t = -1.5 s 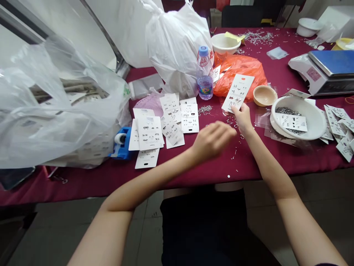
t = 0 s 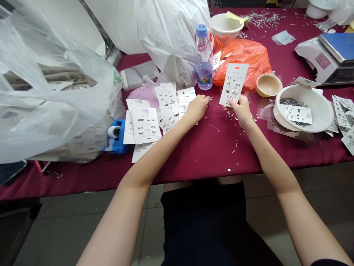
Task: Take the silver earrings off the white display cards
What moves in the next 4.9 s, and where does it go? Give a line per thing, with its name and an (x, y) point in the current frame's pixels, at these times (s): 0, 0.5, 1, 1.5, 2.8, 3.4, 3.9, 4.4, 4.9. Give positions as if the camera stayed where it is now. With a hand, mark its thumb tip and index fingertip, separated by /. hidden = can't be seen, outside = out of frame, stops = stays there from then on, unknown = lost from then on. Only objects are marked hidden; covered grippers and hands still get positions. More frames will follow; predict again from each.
white earring display card: (234, 85) (231, 86) (219, 90) (211, 94) (214, 92) (209, 95) stops
left hand: (205, 104)/(208, 106) (207, 104)/(208, 104) (204, 111)/(202, 113) (200, 111)/(199, 111) (202, 111)/(199, 112) (203, 113)/(198, 111) (199, 112)/(198, 113) (198, 109)/(199, 109) (204, 111)/(200, 113)
right hand: (226, 98)/(226, 95) (224, 100)/(224, 97) (211, 108)/(212, 106) (208, 115)/(206, 113) (207, 112)/(208, 111) (204, 116)/(205, 115) stops

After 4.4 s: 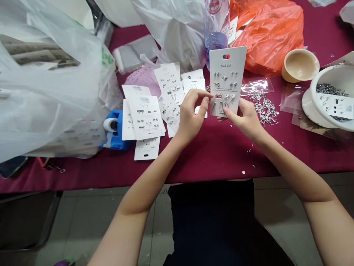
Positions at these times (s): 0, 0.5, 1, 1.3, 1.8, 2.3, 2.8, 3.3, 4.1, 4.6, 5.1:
white earring display card: (227, 81) (224, 81) (227, 91) (227, 91) (225, 96) (205, 84) (206, 83) (204, 83) (205, 89) (211, 96) (211, 103)
left hand: (210, 98)/(211, 99) (219, 101)/(212, 104) (221, 108)/(215, 107) (224, 111)/(218, 108) (226, 113)/(229, 111) (214, 101)/(217, 102) (214, 100)/(216, 102) (212, 100)/(214, 104) (219, 110)/(214, 113) (219, 111)/(215, 117) (218, 114)/(213, 121)
right hand: (219, 108)/(219, 106) (218, 111)/(218, 107) (219, 114)/(216, 103) (219, 116)/(216, 106) (218, 120)/(217, 114) (275, 106)/(270, 107) (274, 109)/(269, 111) (271, 108)/(270, 112) (213, 109)/(221, 109) (214, 119)/(222, 112) (214, 121)/(219, 117)

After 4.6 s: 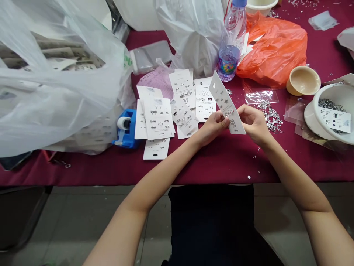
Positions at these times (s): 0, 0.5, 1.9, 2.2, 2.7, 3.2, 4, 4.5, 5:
white earring display card: (226, 104) (225, 110) (221, 99) (221, 99) (218, 105) (220, 105) (221, 102) (222, 102) (225, 103)
right hand: (228, 125)/(234, 119) (227, 127)/(230, 123) (275, 121)/(272, 122) (274, 121)/(273, 123) (229, 119)/(234, 119) (229, 119)/(233, 119) (229, 121)/(234, 120) (229, 121)/(234, 120) (234, 121)/(235, 125)

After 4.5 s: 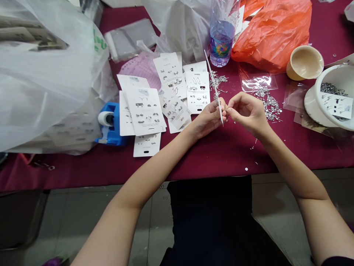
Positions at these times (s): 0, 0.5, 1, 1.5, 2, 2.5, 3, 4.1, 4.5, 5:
white earring display card: (215, 89) (218, 90) (213, 93) (217, 94) (236, 97) (259, 64) (294, 44) (272, 55) (264, 61) (244, 74)
left hand: (229, 115)/(220, 111) (233, 112)/(221, 112) (230, 115)/(218, 114) (232, 109)/(221, 113) (236, 112)/(226, 109) (219, 91)/(217, 94) (217, 88)/(221, 89) (223, 98)/(224, 101) (224, 100)/(226, 99) (235, 101)/(237, 102)
right hand: (224, 111)/(229, 110) (229, 111)/(230, 115) (226, 114)/(228, 117) (224, 115)/(227, 116) (241, 109)/(234, 111) (248, 101)/(248, 83) (267, 83)/(272, 66) (259, 90)/(258, 72) (250, 91)/(250, 73) (234, 104)/(233, 96)

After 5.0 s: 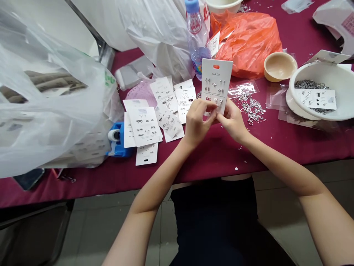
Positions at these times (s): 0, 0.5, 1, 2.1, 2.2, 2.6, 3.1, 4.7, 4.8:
white earring display card: (215, 85) (213, 86) (211, 91) (210, 86) (211, 86) (210, 97) (203, 105) (302, 57) (302, 56)
left hand: (214, 108)/(216, 108) (213, 109)/(213, 110) (213, 112)/(214, 113) (210, 103)/(208, 100) (211, 103)/(209, 101) (218, 110)/(217, 107) (222, 114)/(214, 112) unknown
right hand: (211, 110)/(212, 104) (210, 114)/(206, 103) (211, 107)/(210, 110) (218, 101)/(215, 101) (218, 100)/(217, 101) (215, 109)/(220, 104) (214, 113)/(218, 109) (273, 77)/(269, 78) (274, 76)/(270, 78)

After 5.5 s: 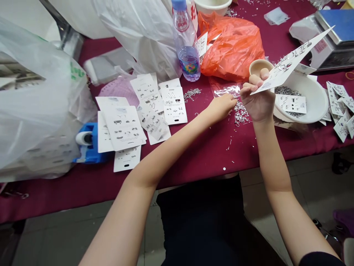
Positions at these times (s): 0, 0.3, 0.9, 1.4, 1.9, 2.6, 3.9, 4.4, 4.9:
white earring display card: (289, 64) (278, 69) (216, 99) (213, 106) (213, 107) (211, 110) (273, 63) (266, 70) (231, 100)
left hand: (231, 106)/(233, 106) (231, 103)/(238, 102) (200, 117)/(199, 118) (200, 121)/(201, 125) (199, 124)/(199, 126) (202, 129)/(199, 131) (214, 117)/(218, 118) (226, 109)/(232, 107) (201, 121)/(198, 122)
right hand: (259, 85)/(257, 81) (251, 87)/(249, 87) (204, 121)/(210, 117) (199, 122)/(206, 124) (197, 124)/(205, 124) (196, 127)/(204, 126) (244, 80)/(250, 76) (235, 89)/(245, 88) (217, 120)/(219, 120)

